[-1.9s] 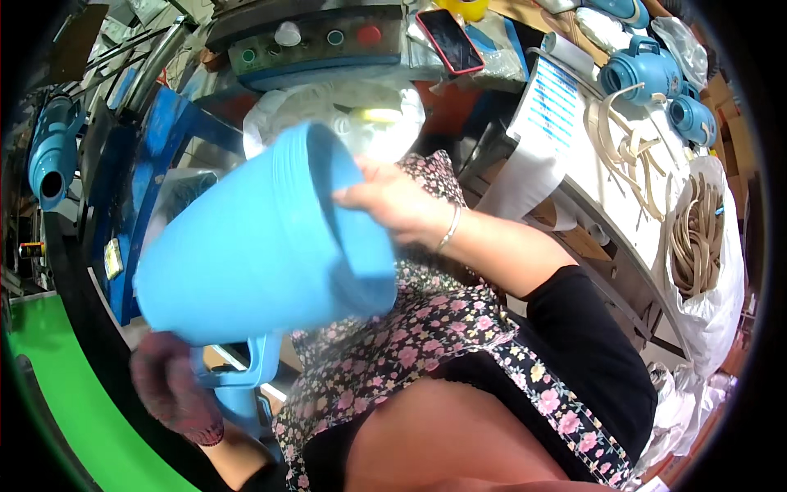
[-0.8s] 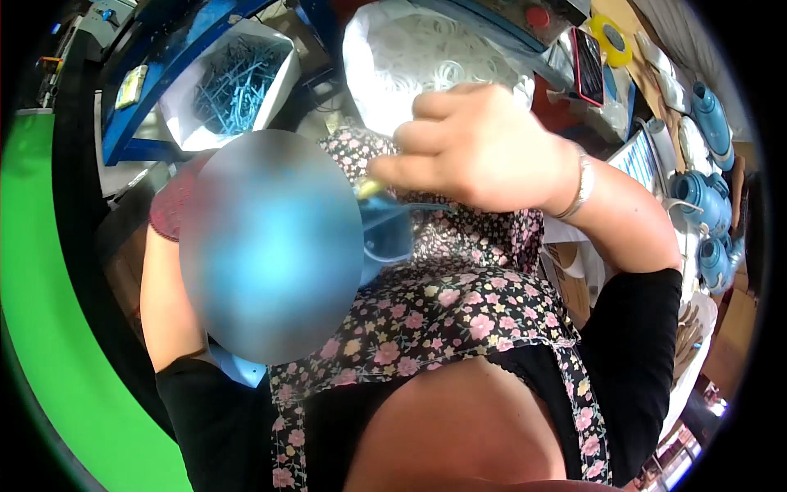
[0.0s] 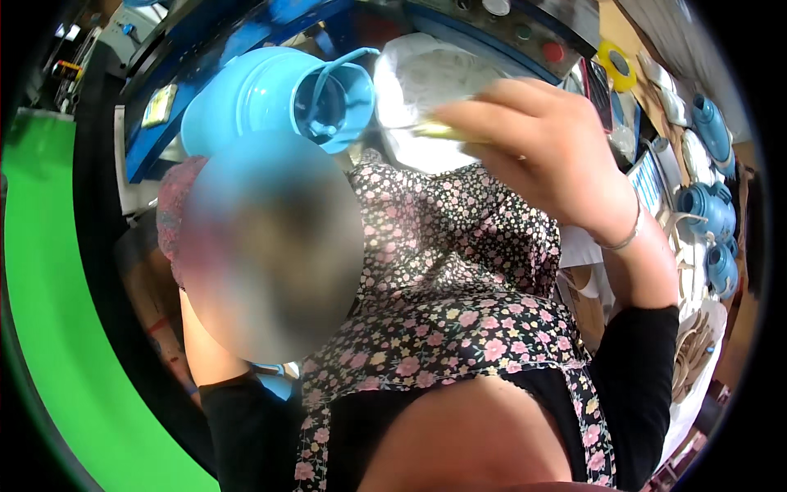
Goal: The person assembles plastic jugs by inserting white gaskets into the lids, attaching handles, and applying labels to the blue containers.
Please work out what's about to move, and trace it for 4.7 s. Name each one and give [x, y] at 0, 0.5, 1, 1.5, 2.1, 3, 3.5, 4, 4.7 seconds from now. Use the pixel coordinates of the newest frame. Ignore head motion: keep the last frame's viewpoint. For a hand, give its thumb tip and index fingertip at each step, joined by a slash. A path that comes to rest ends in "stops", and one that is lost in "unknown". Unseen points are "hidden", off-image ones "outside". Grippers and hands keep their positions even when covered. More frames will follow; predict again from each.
blue plastic jug: [271, 111] [249, 111] [228, 116] [382, 194] [545, 294] [579, 347] outside outside outside
blue plastic jug: outside outside outside outside outside outside outside hidden [203, 240]
yellow-handled knife: [437, 129] [497, 98] [501, 113] stops
white ring gasket: hidden hidden hidden [483, 90] [558, 317] [560, 323] hidden hidden hidden
left hand: [231, 191]/[216, 163] [215, 166]/[195, 149] [193, 177]/[168, 161] [325, 253]/[294, 199] [496, 327]/[558, 295] [541, 355]/[578, 340] outside [169, 19]/[153, 7] [165, 330]/[150, 319]
right hand: [482, 135]/[450, 114] [504, 113]/[501, 94] [435, 139]/[443, 139] [490, 93]/[486, 99] [591, 343]/[593, 332] [567, 387]/[593, 345] [643, 146]/[611, 114] outside/[522, 2] outside

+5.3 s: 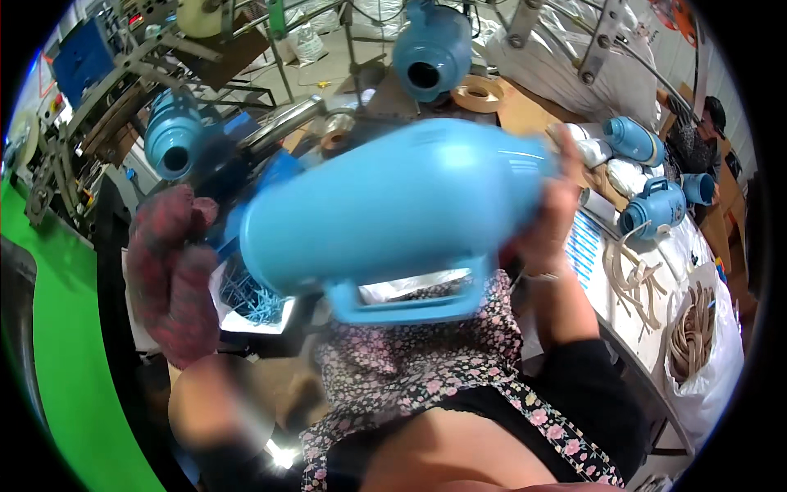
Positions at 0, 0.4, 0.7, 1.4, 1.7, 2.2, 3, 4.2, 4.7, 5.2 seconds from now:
blue plastic jug: [393, 215] [531, 229] [570, 211] [460, 54] stops
blue plastic jug: [432, 52] [457, 46] [413, 119] [390, 317] [444, 307] [510, 334] [437, 327] [452, 291] [671, 227] [669, 226]
beige curved handle: hidden hidden hidden hidden [650, 255] [661, 232] [406, 211] [423, 179] hidden hidden
left hand: [215, 272]/[198, 217] [461, 86]/[442, 84] [324, 210]/[323, 192] [252, 305]/[245, 292] [353, 295]/[360, 275] [417, 371]/[434, 343] [385, 299]/[376, 279] [387, 239]/[395, 236] [313, 270]/[309, 258] [318, 397]/[304, 389]
right hand: [538, 177]/[545, 124] [588, 327]/[571, 300] [620, 303]/[611, 274] [453, 88]/[445, 97] [594, 247]/[603, 240] [677, 233]/[672, 227] [443, 245]/[430, 239] [508, 270]/[496, 212] [681, 306]/[675, 292] [621, 251]/[617, 243]

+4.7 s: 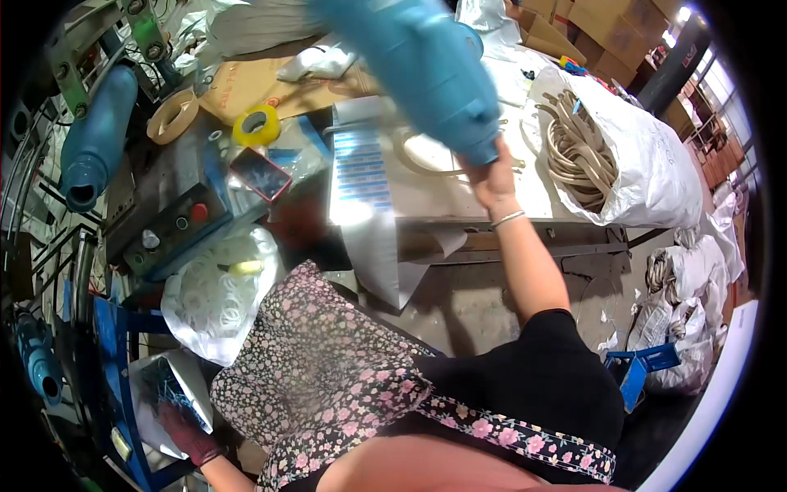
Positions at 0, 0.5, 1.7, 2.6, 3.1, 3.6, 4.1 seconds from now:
blue plastic jug: hidden outside outside outside [218, 464] [225, 476] [205, 472]
yellow-handled knife: [242, 267] [242, 267] [242, 267] [242, 270] [202, 423] [214, 418] [225, 388]
left hand: [175, 404]/[166, 397] [291, 472]/[279, 475] outside outside [220, 487]/[205, 467] outside/[216, 479] outside/[211, 484]
right hand: [498, 131]/[479, 122] [374, 144]/[367, 138] [288, 246]/[283, 245] [254, 265]/[247, 264] [206, 400]/[197, 395] [221, 402]/[212, 397] [229, 378]/[218, 371]

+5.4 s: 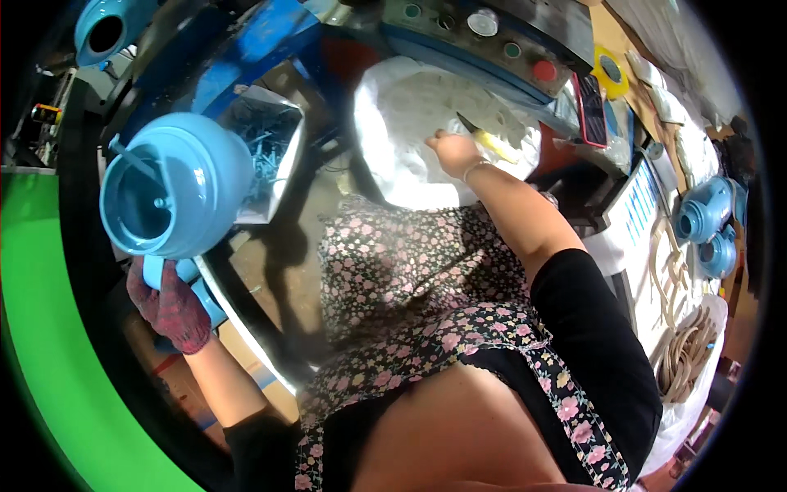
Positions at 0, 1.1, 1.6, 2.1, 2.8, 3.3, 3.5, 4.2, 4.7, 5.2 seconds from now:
blue plastic jug: [111, 25] [111, 25] [111, 25] [111, 25] [111, 25] [111, 25] [111, 25] [111, 25] [111, 25] [57, 130]
blue plastic jug: [176, 184] [133, 136] [525, 320] [542, 313] [536, 346] [402, 209] [489, 225] [469, 217] [414, 164] outside
white ring gasket: hidden [492, 165] [579, 211] [549, 322] [527, 346] [398, 185] hidden hidden hidden hidden
blue and white label sticker: hidden hidden hidden hidden hidden [617, 232] [615, 239] [505, 195] hidden hidden
left hand: [164, 265]/[140, 256] [165, 270]/[134, 260] [486, 365]/[534, 288] [505, 350]/[540, 303] [505, 391]/[522, 341] [361, 213]/[332, 168] [492, 230]/[517, 215] [502, 331]/[505, 328] [230, 64]/[213, 24] [105, 230]/[84, 230]
right hand: [445, 149]/[433, 143] [511, 155]/[520, 147] [594, 234]/[595, 195] [580, 340]/[582, 338] [558, 367]/[574, 345] [613, 240]/[619, 231] [616, 248]/[621, 239] [512, 200]/[549, 120] [542, 236]/[527, 178] [578, 78]/[553, 51]

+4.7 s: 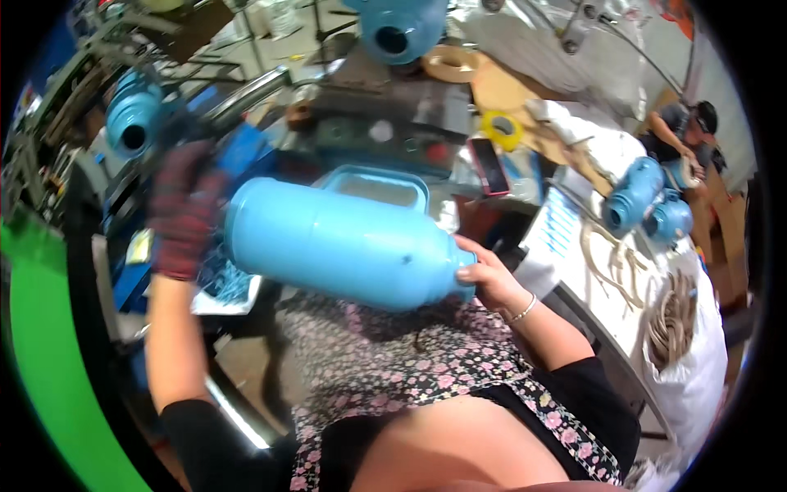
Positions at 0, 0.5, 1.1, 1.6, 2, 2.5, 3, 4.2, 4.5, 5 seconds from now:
blue plastic jug: [133, 113] [112, 189] [184, 347] [253, 272] [532, 222] [493, 125] [423, 7] hidden hidden hidden
blue plastic jug: [400, 25] [400, 25] [400, 25] [400, 25] [427, 4] [234, 196] [303, 293] [431, 305] [410, 300] [396, 295]
blue plastic jug: [350, 244] [346, 117] [134, 102] [147, 106] stops
beige curved handle: hidden hidden hidden hidden hidden hidden [605, 251] [535, 161] [332, 47] [354, 151]
left hand: [221, 177]/[210, 146] [122, 287]/[105, 282] [160, 447]/[151, 439] [248, 323]/[240, 302] [406, 52]/[391, 41] [94, 283]/[103, 259] [188, 411]/[174, 388] [440, 222]/[445, 116] [295, 148]/[286, 117] [275, 264]/[299, 240]
right hand: [460, 274]/[444, 237] [454, 149]/[442, 134] [141, 100]/[143, 117] [253, 323]/[163, 194] [567, 323]/[550, 300] [541, 222]/[532, 209] [409, 9]/[393, 31] [479, 185]/[472, 169] [421, 172]/[430, 130] [381, 212]/[373, 212]

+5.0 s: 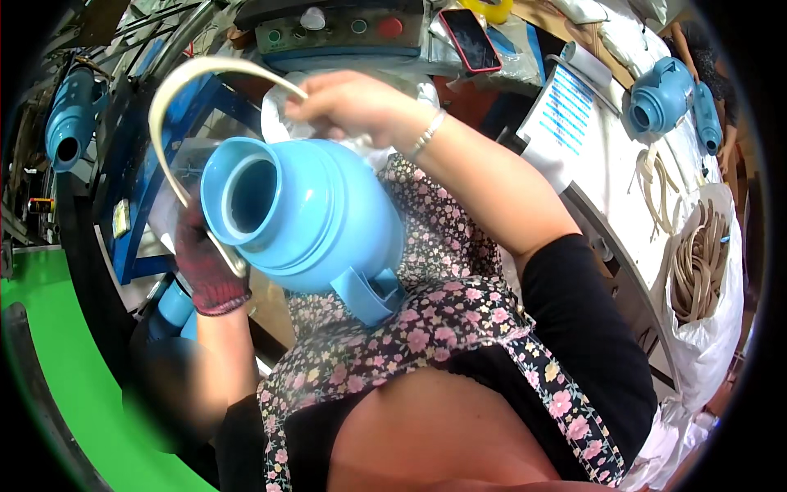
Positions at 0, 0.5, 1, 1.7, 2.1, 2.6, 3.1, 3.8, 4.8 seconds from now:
blue plastic jug: [305, 215] [330, 223] [315, 204] [704, 115] [705, 145] stops
blue plastic jug: hidden hidden hidden hidden [249, 375] [277, 387] [209, 204] [317, 204] [278, 179]
beige curved handle: [209, 65] [227, 73] [217, 44] hidden hidden hidden hidden hidden hidden
left hand: [189, 207]/[212, 174] [241, 196]/[248, 173] [233, 172]/[219, 139] [203, 223]/[205, 213] [273, 284]/[267, 283] [254, 353]/[247, 356] [172, 322]/[149, 300] [235, 253]/[211, 223] [180, 286]/[177, 240]
right hand: [291, 116]/[289, 117] [362, 131]/[354, 123] [397, 76]/[357, 54] [706, 199]/[700, 187] [555, 117]/[552, 106] [457, 133]/[450, 122] [253, 277]/[249, 258] [540, 134]/[548, 121] [544, 129]/[550, 120]

